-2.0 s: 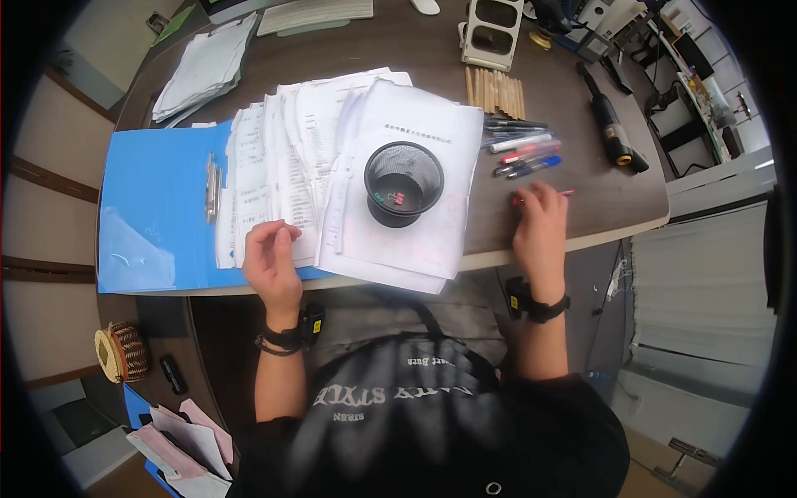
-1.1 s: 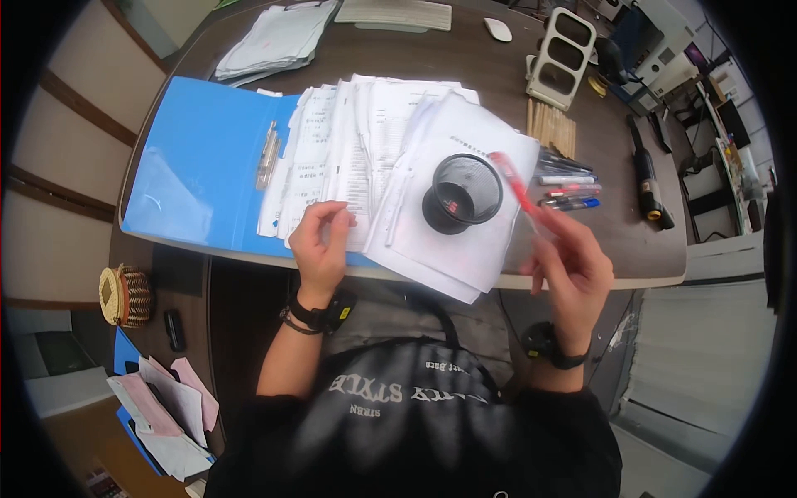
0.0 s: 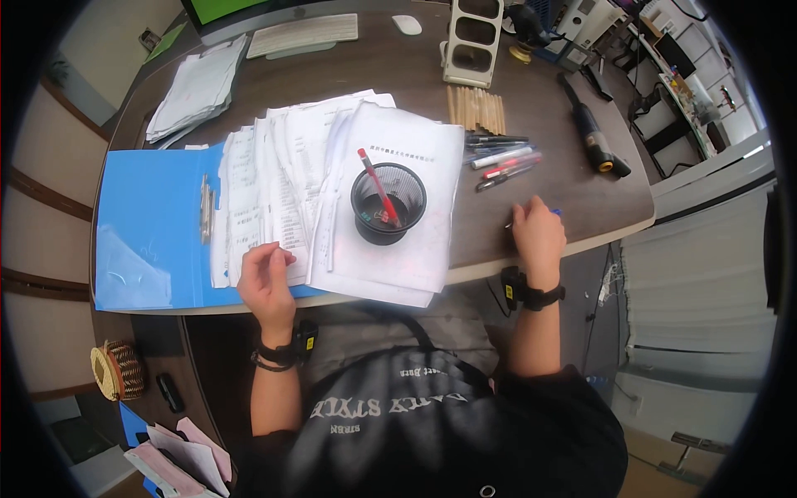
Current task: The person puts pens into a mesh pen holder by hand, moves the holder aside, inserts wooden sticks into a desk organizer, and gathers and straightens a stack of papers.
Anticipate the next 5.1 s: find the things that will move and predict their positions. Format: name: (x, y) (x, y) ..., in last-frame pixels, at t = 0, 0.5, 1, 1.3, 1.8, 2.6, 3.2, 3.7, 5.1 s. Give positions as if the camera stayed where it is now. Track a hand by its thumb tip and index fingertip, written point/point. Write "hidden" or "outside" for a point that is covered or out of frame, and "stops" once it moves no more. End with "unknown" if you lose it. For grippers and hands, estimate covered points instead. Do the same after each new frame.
blue retractable pen: (536, 218) (546, 171) (406, 211) stops
clear pen with black cap: (502, 178) (502, 178) (502, 178) (502, 178) (517, 187) (443, 182) (374, 180) stops
clear pen with red cap: (512, 168) (512, 168) (512, 168) (512, 168) (512, 168) (512, 168) (514, 189) (526, 207) (365, 181)
pink pen: (521, 159) (521, 159) (521, 159) (521, 159) (521, 159) (521, 159) (521, 159) (521, 159) (540, 187)
right hand: (519, 210)/(529, 214) (507, 188)/(516, 159) (445, 190)/(446, 176) (505, 202)/(502, 183) (503, 187)/(515, 191) (430, 201)/(427, 173) (510, 197)/(507, 183) (527, 234)/(528, 194) (516, 192)/(528, 191)

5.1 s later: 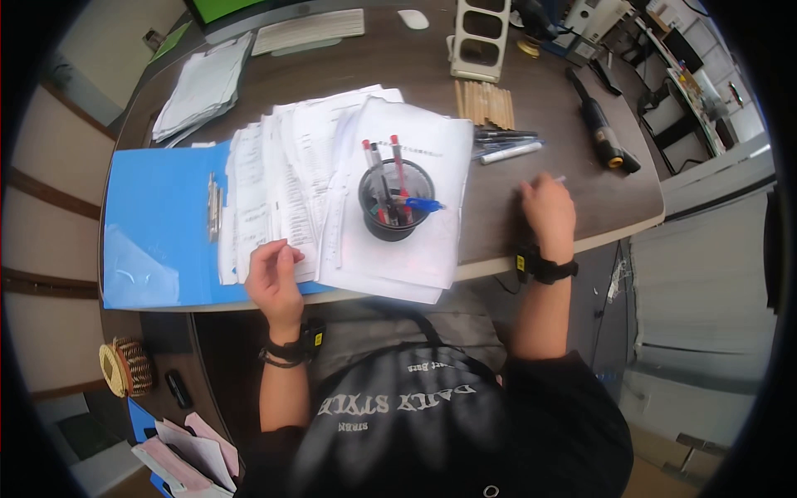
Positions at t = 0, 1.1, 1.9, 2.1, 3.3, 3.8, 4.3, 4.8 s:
pink pen: (549, 183) (390, 211) stops
white marker: (511, 152) (511, 152) (518, 167) (528, 176) (375, 183) stops
gel pen with blue cap: hidden hidden (504, 152) (504, 152) (506, 153) (519, 173) (544, 155) (361, 204)
right hand: (526, 188)/(537, 187) (482, 162)/(467, 142) (513, 182)/(515, 159) (509, 180)/(521, 173) (503, 179)/(504, 164) (505, 189)/(512, 177) (512, 180)/(525, 146) (470, 152)/(465, 135)

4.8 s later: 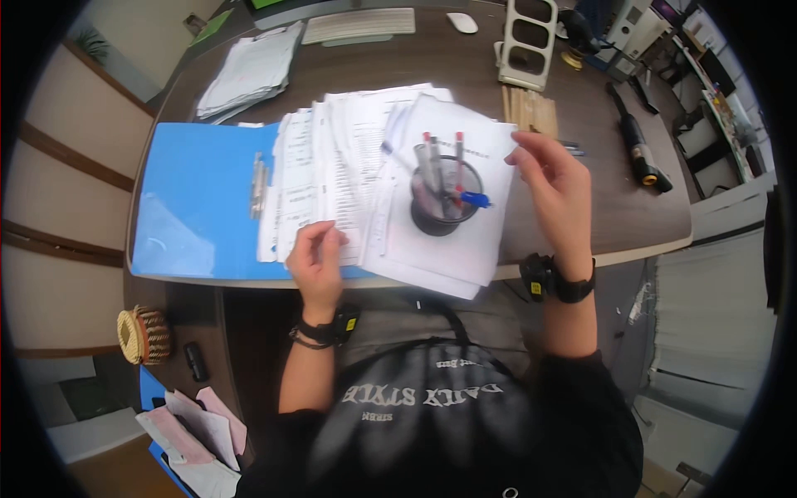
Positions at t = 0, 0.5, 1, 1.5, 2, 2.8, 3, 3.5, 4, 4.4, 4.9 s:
gel pen with blue cap: (553, 152) (556, 151) (555, 171) (576, 181) (532, 184) (419, 198) stops
right hand: (520, 153)/(516, 138) (551, 185)/(543, 161) (545, 178)/(555, 166) (573, 188)/(584, 167) (492, 167)/(491, 136) (539, 176)/(538, 149) (550, 180)/(555, 169) (563, 193)/(563, 189) (552, 176)/(549, 172) (533, 153)/(529, 153) (560, 151)/(559, 145)

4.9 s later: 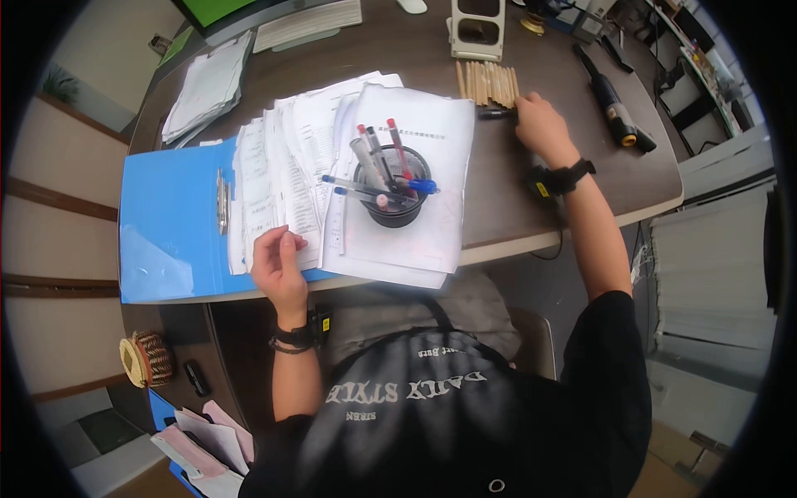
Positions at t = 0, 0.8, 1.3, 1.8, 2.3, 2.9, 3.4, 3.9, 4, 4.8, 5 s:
black mesh pen holder: (392, 187) (392, 187) (392, 187) (402, 185) (611, 144) stops
black pen: (508, 113) (479, 114) (395, 176) (406, 165) hidden hidden hidden hidden hidden hidden hidden
bunch of wooden sticks: hidden (495, 90) (495, 90) (495, 90) (495, 90) (508, 88) (510, 80) (512, 81) (519, 80) (481, 41) (476, 40)
left hand: (286, 237)/(285, 229) (288, 239)/(288, 232) (294, 239)/(290, 228) (353, 258)/(344, 237) (347, 254)/(328, 239) (342, 249)/(326, 238) (333, 249)/(321, 235) (245, 145)/(255, 126) (239, 101)/(257, 86) (269, 94)/(285, 91) (266, 96)/(279, 92)
right hand: (524, 121)/(522, 114) (522, 146)/(526, 125) (422, 199)/(452, 126) (386, 220)/(429, 115) (597, 139)/(654, 134) (510, 103)/(518, 96) (511, 93)/(524, 94) (526, 94)/(527, 100) (526, 92)/(529, 99) (496, 45)/(490, 36) (486, 48)/(487, 36)

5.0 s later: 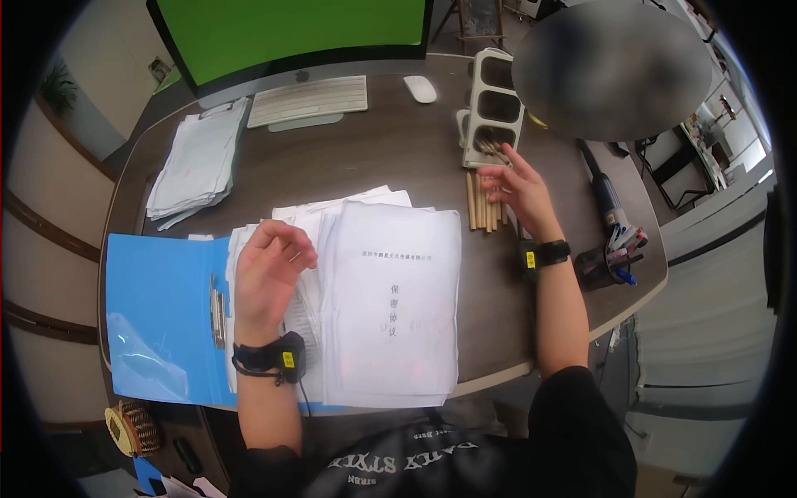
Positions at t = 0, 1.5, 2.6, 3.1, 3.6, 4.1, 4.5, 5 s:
wooden stick: hidden (525, 128) (505, 116) (505, 116) (505, 116) (505, 116) hidden hidden
bunch of wooden sticks: (501, 207) (501, 207) (498, 197) (505, 203) (505, 192) (535, 134) (509, 116) (505, 117)
left hand: (272, 242)/(287, 234) (262, 232)/(269, 230) (252, 235)/(259, 226) (257, 235)/(265, 228) (258, 234)/(267, 228) (259, 234)/(269, 227) (258, 234)/(266, 227) (254, 236)/(261, 227)
right hand: (505, 168)/(503, 147) (527, 135)/(529, 128) (502, 199)/(510, 185) (506, 186)/(512, 194) (504, 204)/(510, 189) (536, 140)/(543, 132) (516, 98)/(504, 104) (523, 115)/(516, 101)

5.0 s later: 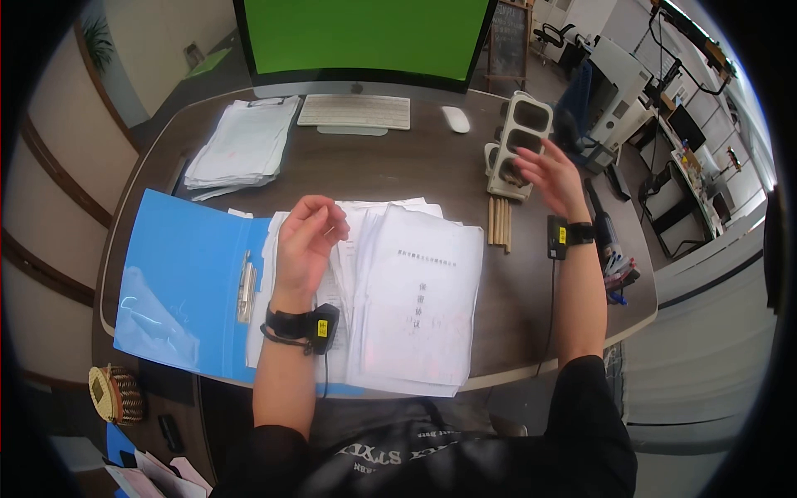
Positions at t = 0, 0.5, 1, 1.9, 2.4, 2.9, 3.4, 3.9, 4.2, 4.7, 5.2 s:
bunch of wooden sticks: (506, 224) (505, 223) (518, 220) (534, 117) hidden hidden hidden hidden hidden hidden hidden
pair of wooden sticks: (494, 220) (494, 220) (494, 220) (494, 220) (495, 220) (506, 229) (526, 185) (534, 160) hidden hidden hidden
left hand: (320, 211)/(328, 205) (319, 211)/(328, 204) (320, 212)/(328, 204) (317, 211)/(325, 204) (319, 211)/(326, 204) (316, 210)/(324, 202) (316, 210)/(323, 202) (316, 211)/(323, 202) (313, 211)/(322, 202) (308, 207)/(320, 198) (334, 337)/(317, 305)
right hand: (545, 152)/(540, 141) (504, 227)/(515, 219) (516, 232)/(525, 220) (546, 113)/(536, 114) (506, 218)/(511, 215) (511, 243)/(510, 239) (543, 184)/(537, 185) (545, 169)/(537, 161) (526, 151)/(532, 134) (472, 262)/(493, 281) (470, 288)/(484, 299)

